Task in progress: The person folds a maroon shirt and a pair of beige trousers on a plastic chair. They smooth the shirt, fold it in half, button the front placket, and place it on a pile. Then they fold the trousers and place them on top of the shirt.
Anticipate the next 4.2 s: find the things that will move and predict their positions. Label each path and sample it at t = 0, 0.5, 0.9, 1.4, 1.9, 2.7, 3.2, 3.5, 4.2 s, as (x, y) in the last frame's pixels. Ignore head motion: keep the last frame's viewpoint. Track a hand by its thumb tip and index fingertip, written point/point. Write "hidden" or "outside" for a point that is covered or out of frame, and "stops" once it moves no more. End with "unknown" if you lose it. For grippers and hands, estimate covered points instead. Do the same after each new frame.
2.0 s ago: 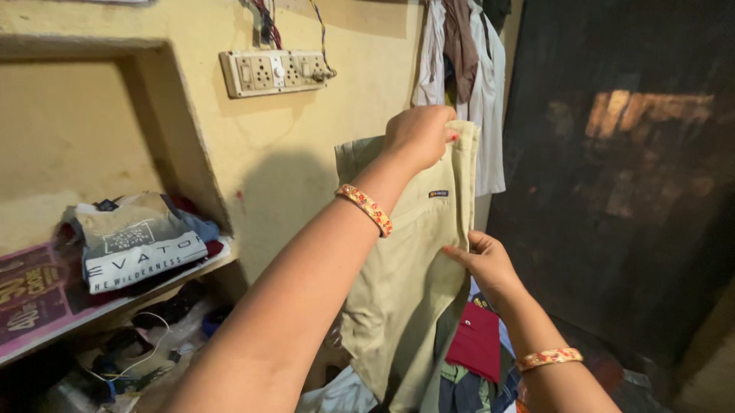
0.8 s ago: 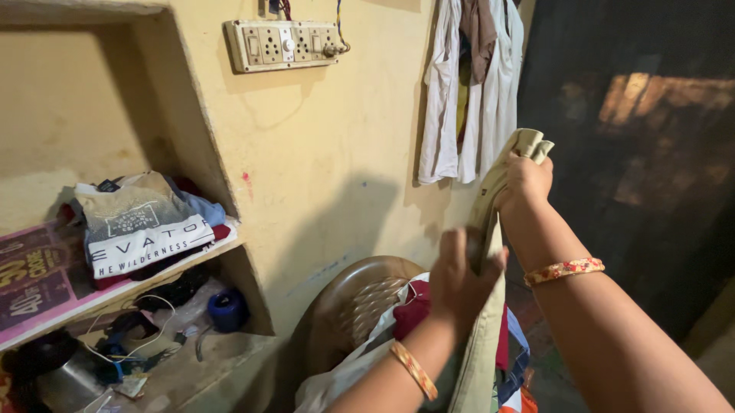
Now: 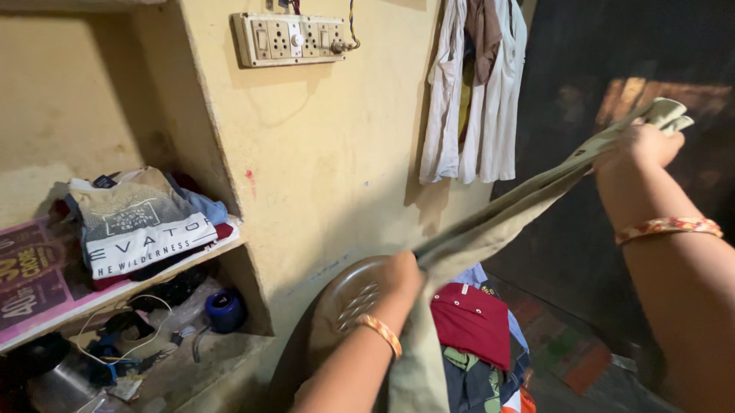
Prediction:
beige trousers: (505, 220) (475, 218) (481, 229) (456, 306) (424, 323) (426, 330) (430, 328) (423, 324) (406, 313)
left hand: (420, 272)/(413, 266) (364, 240)/(359, 239) (351, 238)/(355, 226) (365, 302)/(365, 298) (443, 392)/(444, 341) (429, 387)/(427, 359) (399, 385)/(403, 376) (381, 370)/(374, 364) (349, 312)/(345, 321)
right hand: (639, 128)/(656, 123) (665, 157)/(650, 148) (628, 198)/(618, 193) (529, 249)/(516, 249) (490, 323)/(493, 330) (480, 353)/(479, 356) (419, 369)/(411, 383) (407, 372)/(398, 372) (396, 322)/(382, 322)

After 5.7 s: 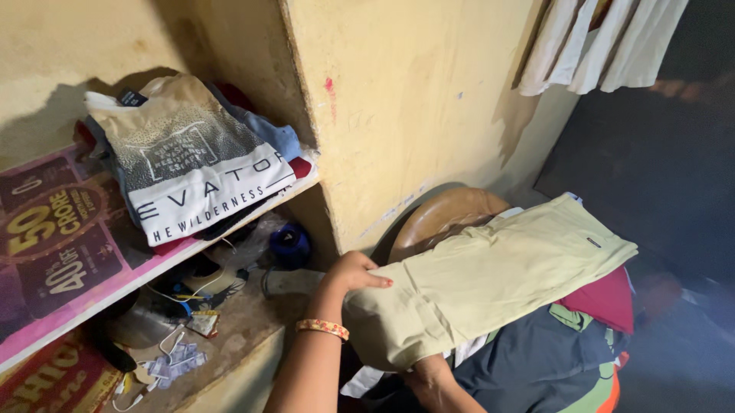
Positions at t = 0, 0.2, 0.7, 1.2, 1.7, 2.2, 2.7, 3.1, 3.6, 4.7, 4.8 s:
beige trousers: (477, 281) (477, 280) (474, 287) (449, 285) (444, 277) (442, 280) (446, 286) (447, 291) (452, 292) (489, 289) (492, 290)
left hand: (386, 287)/(376, 276) (381, 301)/(367, 296) (383, 272)/(370, 272) (318, 282)/(313, 284) (298, 267)/(276, 278) (269, 281)/(259, 275) (245, 265)/(251, 259) (242, 258)/(242, 251) (259, 258)/(254, 246) (311, 222)/(332, 222) (306, 225)/(336, 223)
right hand: (407, 335)/(404, 327) (401, 330)/(397, 317) (371, 324)/(351, 309) (357, 303)/(329, 300) (302, 333)/(291, 319) (269, 377)/(266, 323) (288, 318)/(276, 309) (276, 345)/(270, 327) (276, 383)/(283, 403) (353, 256)/(341, 248) (357, 259)/(345, 249)

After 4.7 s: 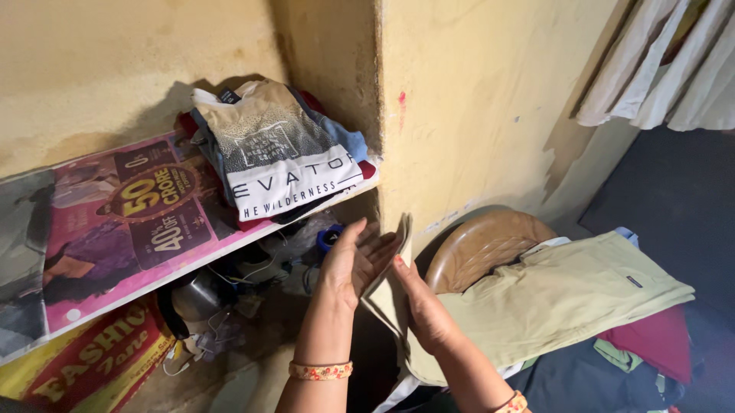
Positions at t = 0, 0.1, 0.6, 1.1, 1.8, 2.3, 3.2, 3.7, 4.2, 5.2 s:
beige trousers: (528, 307) (531, 308) (544, 302) (544, 306) (536, 314) (540, 311) (543, 307) (544, 305) (543, 297) (603, 275)
left hand: (362, 222)/(379, 225) (358, 223)/(383, 226) (398, 233)/(409, 233) (417, 315)/(401, 296) (461, 349)/(450, 311) (472, 356)/(443, 326) (470, 358)/(446, 328) (460, 368)/(434, 334) (435, 310)/(426, 310) (593, 216)/(571, 204)
right hand: (400, 257)/(386, 250) (404, 260)/(390, 250) (430, 273)/(424, 270) (471, 292)/(463, 270) (521, 317)/(522, 302) (518, 328)/(520, 288) (535, 367)/(520, 335) (533, 381)/(508, 343) (542, 375)/(527, 337) (554, 313)/(547, 307)

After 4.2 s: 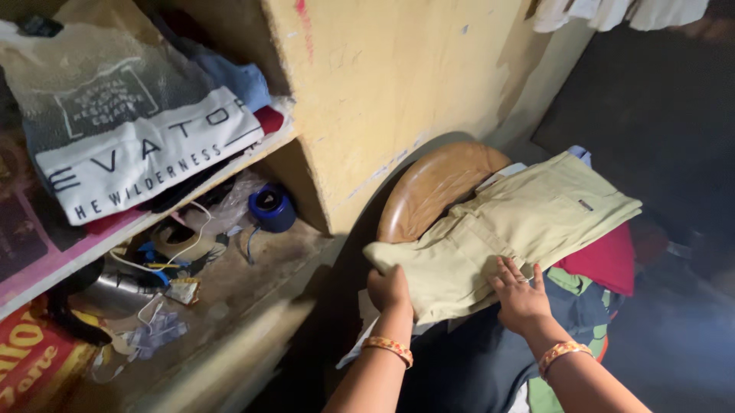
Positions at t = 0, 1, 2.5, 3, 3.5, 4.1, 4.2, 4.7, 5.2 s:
beige trousers: (505, 235) (564, 206) (517, 224) (540, 206) (513, 145) (514, 250) (511, 250) (512, 239) (510, 236)
maroon buttoned shirt: (604, 259) (604, 259) (604, 259) (604, 259) (604, 259) (579, 241) (589, 237) (596, 211) (657, 169)
left hand: (396, 265)/(387, 266) (554, 144)/(530, 133) (479, 238)/(447, 237) (576, 226)/(537, 188) (498, 162)/(492, 149) (548, 305)/(541, 264) (553, 290)/(544, 247) (601, 270)/(574, 198) (594, 253)/(568, 201)
right hand: (507, 310)/(491, 276) (516, 250)/(509, 245) (574, 214)/(579, 223) (587, 177)/(589, 178) (591, 185)/(580, 189) (586, 259)/(598, 266) (594, 247)/(600, 266) (603, 215)/(602, 220) (676, 155)/(674, 156)

